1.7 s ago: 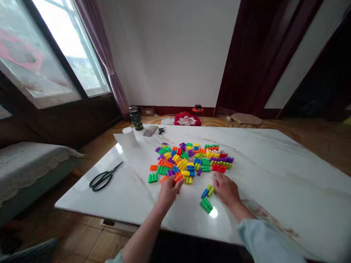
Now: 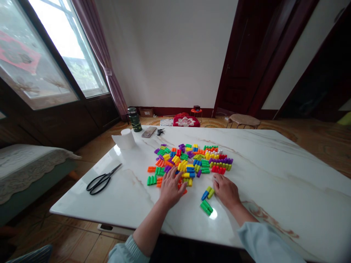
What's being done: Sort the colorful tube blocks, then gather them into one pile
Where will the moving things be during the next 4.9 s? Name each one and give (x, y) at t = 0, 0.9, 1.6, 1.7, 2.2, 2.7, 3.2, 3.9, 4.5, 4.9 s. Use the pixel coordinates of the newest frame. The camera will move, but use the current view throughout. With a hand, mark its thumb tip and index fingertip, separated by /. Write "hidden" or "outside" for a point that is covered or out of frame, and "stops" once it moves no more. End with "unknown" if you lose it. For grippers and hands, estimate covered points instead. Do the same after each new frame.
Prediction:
blue three-tube block: (190, 169) (190, 169) (193, 173) (195, 174) (194, 177) (189, 176) (200, 170) (234, 179) (226, 177) (226, 172)
purple single tube block: (199, 174) hidden hidden hidden hidden (212, 179) (210, 179) (207, 180) stops
right hand: (216, 180)/(213, 178) (195, 164)/(196, 160) (198, 170)/(198, 166) (200, 174)/(198, 168) (196, 164)/(197, 162) (190, 180)/(190, 175) (197, 171)/(198, 170) (233, 181)/(233, 179) (227, 179)/(227, 176) (228, 175)/(227, 171)

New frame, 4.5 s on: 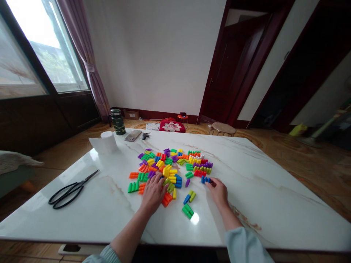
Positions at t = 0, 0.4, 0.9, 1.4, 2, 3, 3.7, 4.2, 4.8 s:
blue three-tube block: (207, 180) (207, 176) (200, 178) stops
green three-tube block: hidden hidden hidden hidden hidden (155, 184) (160, 178) (166, 174) (170, 177)
left hand: (168, 184)/(167, 180) (167, 184)/(167, 180) (167, 184)/(167, 181) (167, 184)/(167, 180) (157, 186)/(161, 183) (154, 186)/(156, 183) (160, 183)/(159, 177) (167, 177)/(162, 173) (170, 179)/(168, 174)
right hand: (207, 182)/(207, 179) (208, 178)/(208, 175) (202, 180)/(203, 176) (208, 186)/(209, 188) (207, 185)/(208, 185) (207, 185)/(208, 186) (208, 185)/(208, 185) (208, 185)/(208, 186) (199, 182)/(198, 184)

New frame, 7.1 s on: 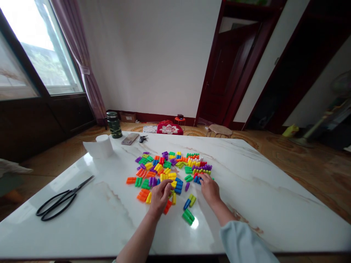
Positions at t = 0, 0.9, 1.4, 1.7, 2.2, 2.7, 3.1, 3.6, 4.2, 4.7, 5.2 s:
blue three-tube block: (179, 183) (181, 181) (174, 189) (180, 183) (180, 178) stops
green three-tube block: (212, 180) (212, 180) (212, 180) (212, 180) (209, 180) (206, 183) (176, 185) (173, 188) (172, 190) (169, 188) (167, 182)
left hand: (170, 185)/(174, 184) (170, 183)/(172, 182) (168, 182)/(168, 183) (167, 182)/(170, 179) (167, 183)/(170, 177) (167, 182)/(170, 178) (169, 182)/(170, 178) (170, 183)/(172, 182) (172, 185)/(173, 185) (169, 181)/(169, 182) (166, 181)/(166, 176)
right hand: (203, 180)/(198, 175) (179, 184)/(179, 177) (174, 194)/(173, 187) (179, 186)/(181, 181) (210, 183)/(211, 176) (207, 183)/(207, 181) (177, 184)/(176, 181) (174, 187)/(173, 184) (173, 188)/(172, 186) (189, 178)/(188, 177) (183, 181)/(181, 172)

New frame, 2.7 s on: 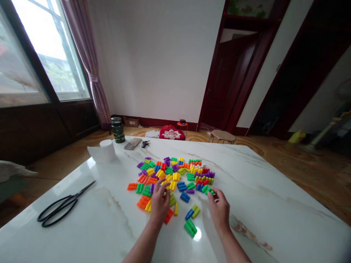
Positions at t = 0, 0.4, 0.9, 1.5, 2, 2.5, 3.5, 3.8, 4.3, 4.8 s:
blue three-tube block: (182, 186) (182, 186) (182, 186) (182, 186) (182, 186) (182, 186) (202, 186) (214, 188) (210, 189) (208, 190)
green three-tube block: (208, 191) (177, 193) (174, 196) (173, 198) (170, 196) (168, 190) hidden hidden hidden hidden
left hand: (168, 189)/(171, 185) (170, 190)/(172, 185) (171, 191)/(173, 190) (174, 192)/(174, 192) (170, 189)/(170, 189) (167, 188)/(167, 183) stops
right hand: (209, 191)/(209, 188) (178, 192)/(178, 189) (176, 195)/(174, 192) (174, 196)/(174, 194) (191, 185)/(189, 184) (185, 188)/(183, 179) (200, 187)/(202, 185) (217, 190)/(214, 185) (214, 191)/(212, 183) (204, 189)/(202, 183)

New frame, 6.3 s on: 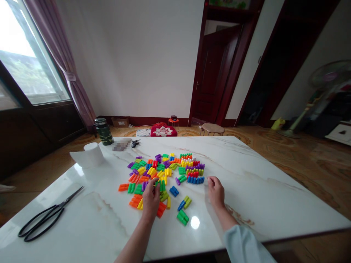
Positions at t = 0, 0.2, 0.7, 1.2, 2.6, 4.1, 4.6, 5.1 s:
green two-tube block: (183, 218) (183, 218) (183, 218) (183, 218) (183, 218) hidden (166, 209) (162, 210)
blue single tube block: (181, 206) (181, 206) (181, 206) (181, 206) (181, 206) hidden (169, 201) hidden
olive two-tube block: (187, 202) (187, 202) (187, 202) (187, 202) (187, 202) (177, 203) (176, 201) hidden
left hand: (160, 185)/(159, 180) (160, 184)/(159, 180) (160, 185)/(160, 181) (161, 185)/(160, 181) (160, 186)/(158, 175) (172, 207)/(177, 200) (171, 210)/(166, 191) (169, 207)/(169, 193)
right hand: (210, 178)/(207, 179) (210, 181)/(207, 182) (209, 182)/(206, 182) (209, 182)/(205, 183) (208, 182)/(205, 183) (208, 183)/(206, 182) (189, 187)/(188, 184) (173, 197)/(169, 191)

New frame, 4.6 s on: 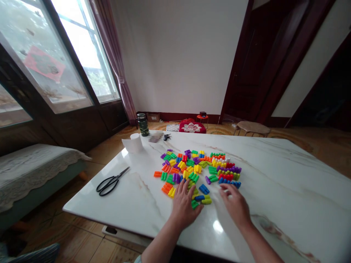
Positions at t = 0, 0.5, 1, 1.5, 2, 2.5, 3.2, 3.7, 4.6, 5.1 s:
left hand: (201, 207)/(197, 187) (199, 203)/(200, 190) (183, 158)/(184, 155) (196, 180)/(195, 174) (192, 175)/(196, 174) (186, 165)/(186, 160) (184, 165)/(184, 166) (185, 164)/(187, 164) (192, 165)/(188, 161) (185, 161)/(186, 159)
right hand: (223, 190)/(221, 186) (204, 195)/(199, 188) (202, 195)/(198, 186) stops

